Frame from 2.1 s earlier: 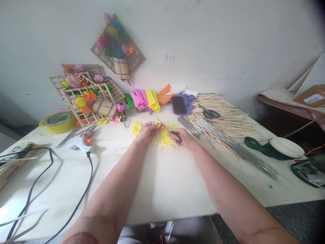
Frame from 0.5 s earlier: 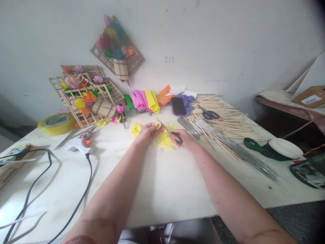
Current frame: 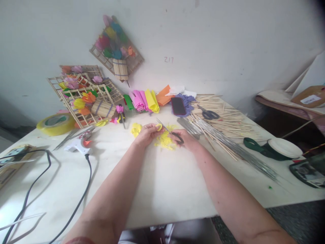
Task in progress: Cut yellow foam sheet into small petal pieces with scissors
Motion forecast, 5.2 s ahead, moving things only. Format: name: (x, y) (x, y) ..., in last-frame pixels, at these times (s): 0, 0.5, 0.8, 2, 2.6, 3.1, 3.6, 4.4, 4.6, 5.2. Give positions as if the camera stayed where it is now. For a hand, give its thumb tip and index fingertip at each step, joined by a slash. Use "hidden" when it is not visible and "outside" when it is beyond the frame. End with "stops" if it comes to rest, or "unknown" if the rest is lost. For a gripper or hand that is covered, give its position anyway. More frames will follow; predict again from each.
black-handled scissors: (171, 134) (171, 134) (171, 133) (171, 134) (171, 133) (177, 128) (176, 128) (179, 137) stops
small yellow foam piece: (159, 127) (159, 127) (158, 126) (158, 127) (158, 126) (152, 122) (141, 124) hidden hidden hidden
left hand: (160, 127)/(158, 128) (160, 127)/(159, 128) (159, 126)/(158, 127) (160, 127)/(160, 128) (159, 126)/(159, 127) (152, 119)/(152, 122) (145, 123)/(144, 121) (160, 132)/(160, 126) stops
right hand: (168, 137)/(171, 139) (168, 136)/(170, 140) (167, 136)/(171, 139) (168, 137)/(172, 140) (168, 135)/(171, 138) (171, 131)/(172, 132) (170, 131)/(172, 131) (172, 141)/(179, 142) stops

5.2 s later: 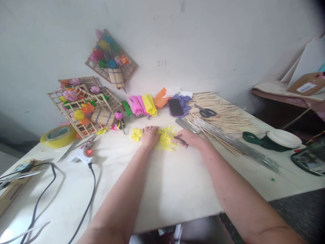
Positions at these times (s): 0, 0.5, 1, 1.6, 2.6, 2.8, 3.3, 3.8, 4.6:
black-handled scissors: (177, 138) (175, 133) (177, 124) (176, 125) (170, 133) stops
small yellow foam piece: hidden (158, 132) (169, 129) (168, 130) (157, 126) stops
left hand: (159, 134)/(160, 129) (159, 132)/(157, 132) (168, 131)/(165, 133) (167, 132)/(166, 127) (158, 127)/(156, 128) (157, 127)/(155, 128) stops
right hand: (171, 141)/(177, 143) (170, 137)/(174, 138) (168, 132)/(172, 126) (169, 133)/(171, 127) (166, 136)/(170, 140) (165, 137)/(169, 140) (164, 138)/(166, 139) stops

